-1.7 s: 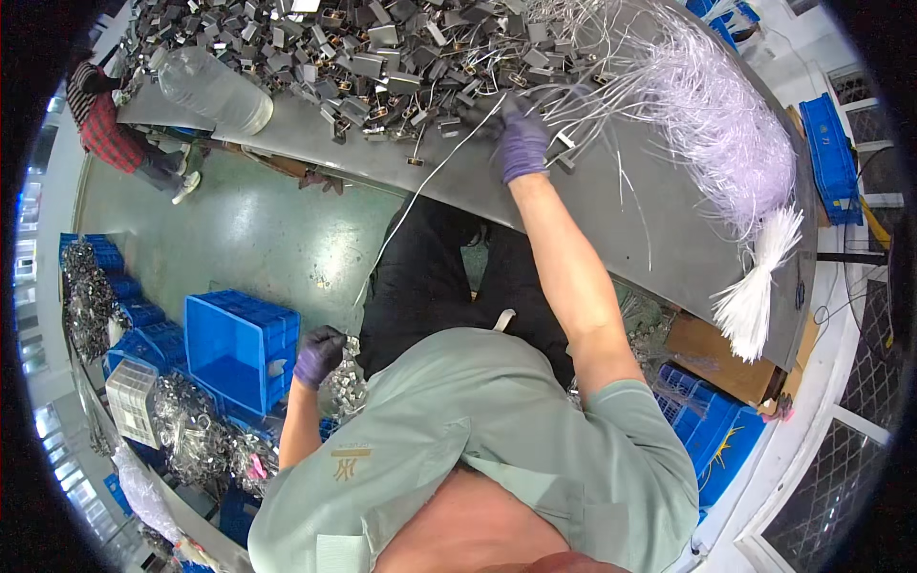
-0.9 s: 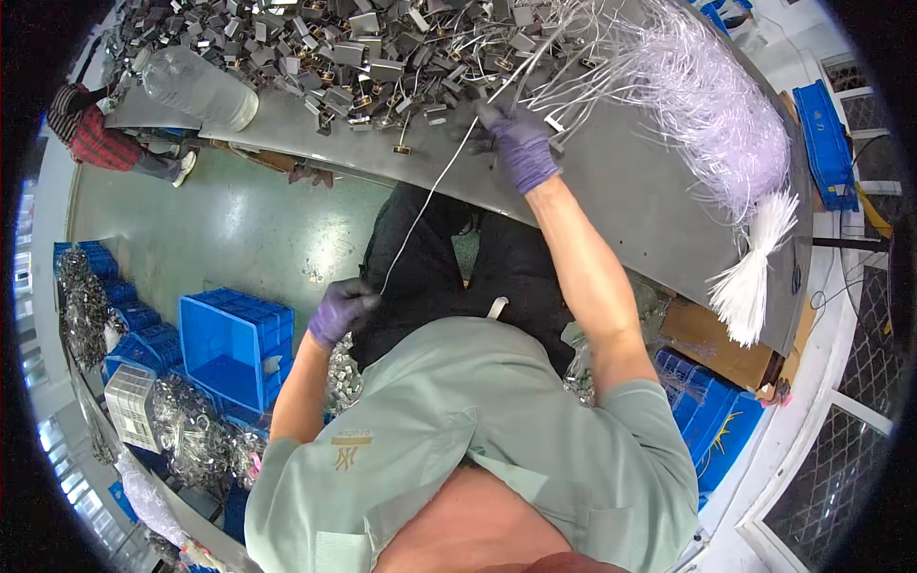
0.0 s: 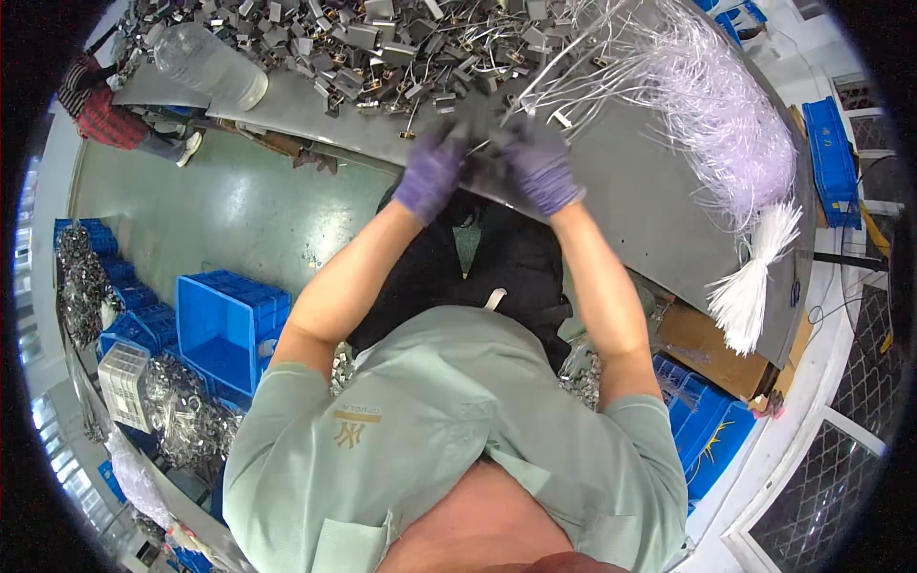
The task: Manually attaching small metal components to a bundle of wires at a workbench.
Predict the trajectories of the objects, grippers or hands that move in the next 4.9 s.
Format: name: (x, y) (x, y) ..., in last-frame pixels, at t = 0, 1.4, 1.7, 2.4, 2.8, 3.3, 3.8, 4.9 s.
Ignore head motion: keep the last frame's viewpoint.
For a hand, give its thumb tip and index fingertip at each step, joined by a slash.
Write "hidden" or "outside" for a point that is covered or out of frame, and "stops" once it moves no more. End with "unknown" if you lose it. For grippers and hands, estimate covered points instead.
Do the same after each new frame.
white wire with metal end piece: hidden (477, 90) (439, 103) (413, 136) (342, 183) (430, 179) (486, 178) (499, 169)
left hand: (484, 141)/(471, 116) (466, 122)/(469, 103) (414, 153)/(414, 124) (335, 214)/(341, 196) (235, 288)/(239, 287) (293, 276)/(300, 275) (316, 267)/(322, 265) (320, 263)/(323, 263)
right hand: (490, 134)/(497, 130) (469, 156)/(477, 143) (466, 105)/(465, 100) (469, 84)/(465, 86) (478, 62)/(470, 62) (701, 62)/(690, 52) (636, 144)/(632, 140) (664, 118)/(653, 112)

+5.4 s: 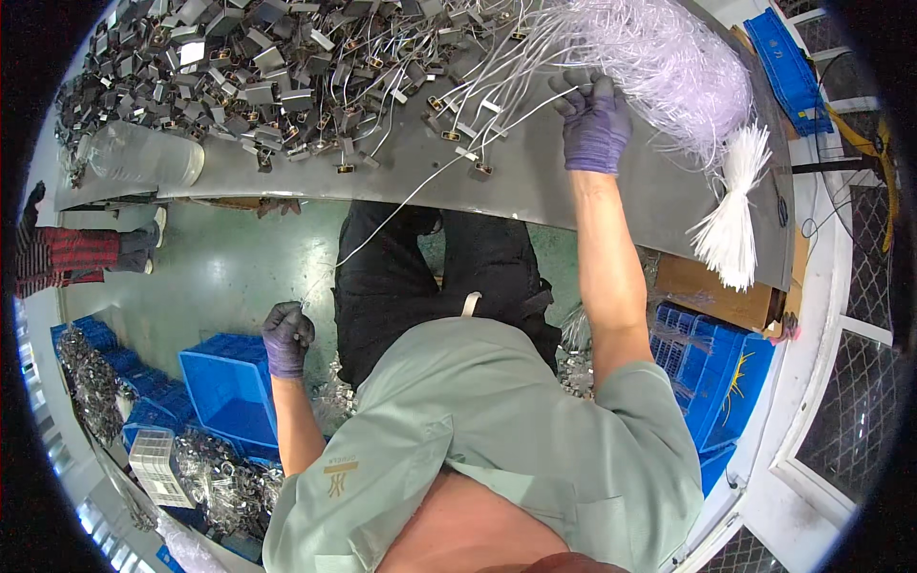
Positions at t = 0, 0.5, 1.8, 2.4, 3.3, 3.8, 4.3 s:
small bunch of clear sleeves: hidden hidden hidden (677, 134) (514, 142) (545, 113) (565, 125)
left hand: (295, 312)/(298, 308) (342, 276)/(348, 274) (358, 214)/(359, 199) (320, 259)/(321, 251) (479, 233)/(483, 220) (429, 167)/(418, 139) (383, 123)/(376, 115)
right hand: (607, 78)/(593, 74) (467, 128)/(479, 135) (646, 162)/(649, 164) (671, 145)/(676, 149) (485, 257)/(487, 247) (523, 170)/(530, 156) (566, 158)/(572, 153)

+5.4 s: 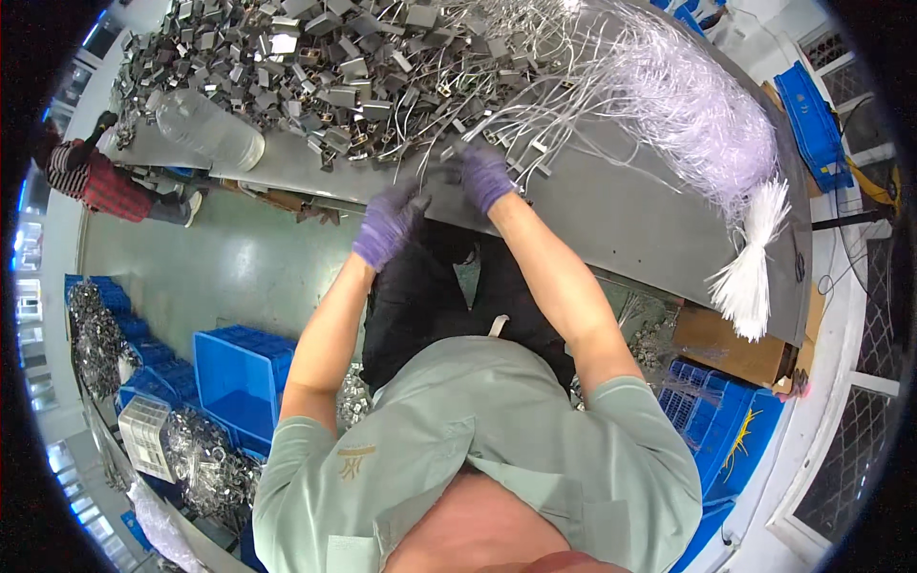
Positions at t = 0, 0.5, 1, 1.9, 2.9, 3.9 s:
white wire with metal end piece: (434, 139) (408, 159) (350, 224) (409, 212) (459, 221) (536, 191)
small bunch of clear sleeves: (552, 115) (534, 113) (577, 87) (608, 115) (611, 117) (692, 95)
left hand: (427, 197)/(420, 180) (408, 217)/(405, 192) (270, 358)/(277, 342) (310, 342)/(315, 331) (368, 312)/(387, 306) (404, 285)/(416, 279)
right hand: (452, 142)/(448, 143) (449, 132)/(454, 131) (500, 88)/(501, 89) (555, 100)/(551, 98) (541, 125)/(534, 124) (646, 83)/(639, 86)

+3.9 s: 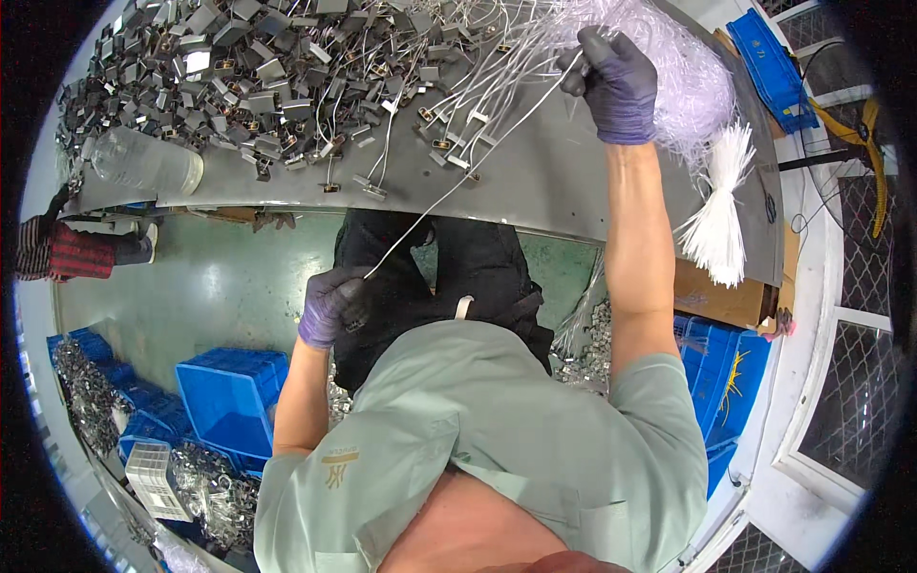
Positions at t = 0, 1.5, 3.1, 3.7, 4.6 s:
white wire with metal end piece: (476, 166) (453, 174) hidden hidden hidden
white wire with metal end piece: hidden hidden (370, 164) (360, 214) (343, 230)
small bunch of clear sleeves: (638, 43) (536, 107) (480, 81) (482, 80) (488, 82)
left hand: (357, 285)/(369, 276) (391, 241)/(396, 223) (347, 252)/(351, 258) (318, 355)/(319, 376) (294, 368)/(298, 389)
right hand: (585, 35)/(578, 40) (472, 141)/(466, 143) (394, 114)/(390, 113) (401, 110)/(405, 110) (406, 105)/(407, 111)

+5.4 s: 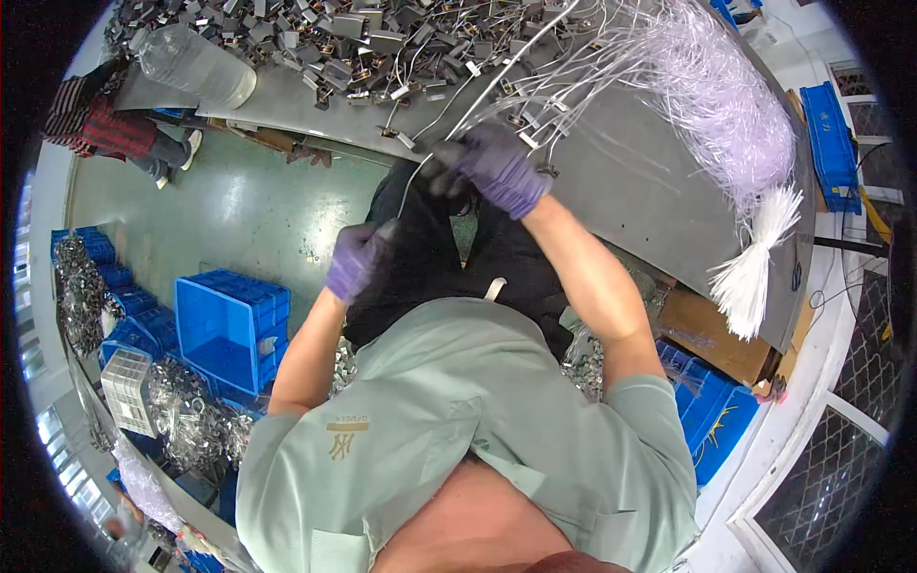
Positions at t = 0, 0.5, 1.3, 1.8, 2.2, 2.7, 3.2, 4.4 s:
white wire with metal end piece: (461, 122) (483, 108) hidden hidden hidden hidden hidden hidden
white wire with metal end piece: (453, 99) (453, 99) (449, 92) (392, 155) (392, 147) (427, 142) (483, 114) (502, 63)
small bunch of clear sleeves: (545, 105) (543, 108) (590, 72) (566, 56) (597, 58) hidden hidden hidden
left hand: (392, 223)/(385, 251) (417, 138)/(433, 151) (428, 169)/(428, 158) (342, 303)/(349, 304) (327, 297)/(320, 267) (374, 285)/(378, 242) (418, 251)/(431, 209) (449, 101)/(469, 100)
right hand: (443, 148)/(441, 129) (438, 166)/(443, 167) (514, 100)/(504, 101) (485, 59)/(478, 60) (520, 51)/(509, 53) (528, 60)/(518, 60) (488, 99)/(484, 105) (481, 113)/(486, 116)

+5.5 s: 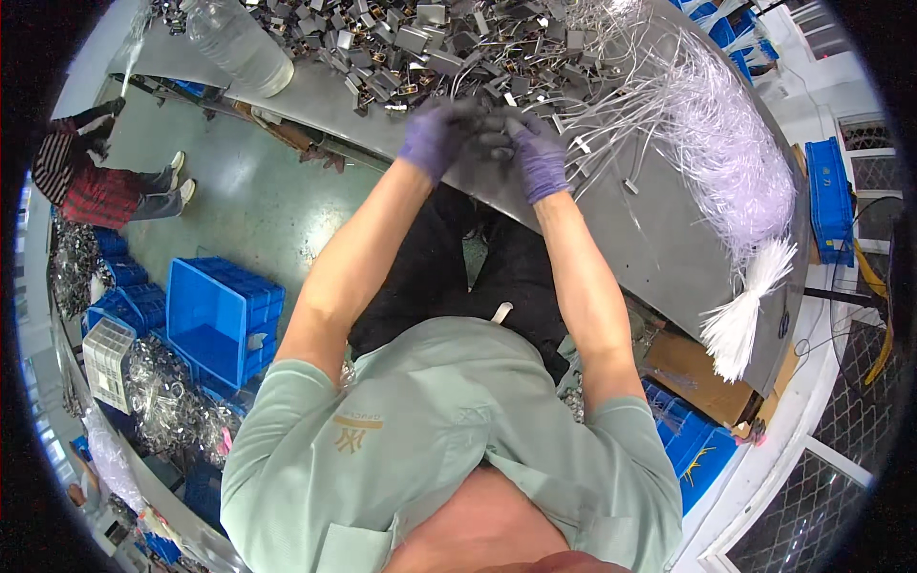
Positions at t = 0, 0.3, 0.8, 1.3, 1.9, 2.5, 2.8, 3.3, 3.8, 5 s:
white wire with metal end piece: (458, 79) (414, 146) (386, 179) (398, 185) (462, 144) (550, 118) (609, 115) hidden hidden hidden
small bunch of clear sleeves: hidden hidden hidden hidden hidden hidden hidden hidden (722, 228) (591, 162)
left hand: (465, 101)/(479, 99) (357, 258)/(360, 272) (308, 314)/(312, 338) (300, 313)/(301, 337) (353, 248)/(354, 280) (460, 179)/(459, 192) (543, 163)/(537, 133) (389, 182)/(389, 175) (359, 215)/(357, 208) (527, 217)/(519, 209)
right hand: (504, 121)/(497, 110) (460, 107)/(454, 102) (476, 93)/(472, 92) (496, 87)/(491, 92) (443, 167)/(443, 155) (493, 165)/(493, 158) (538, 139)/(536, 139) (727, 238)/(725, 246) (712, 226)/(712, 233) (513, 240)/(517, 241)

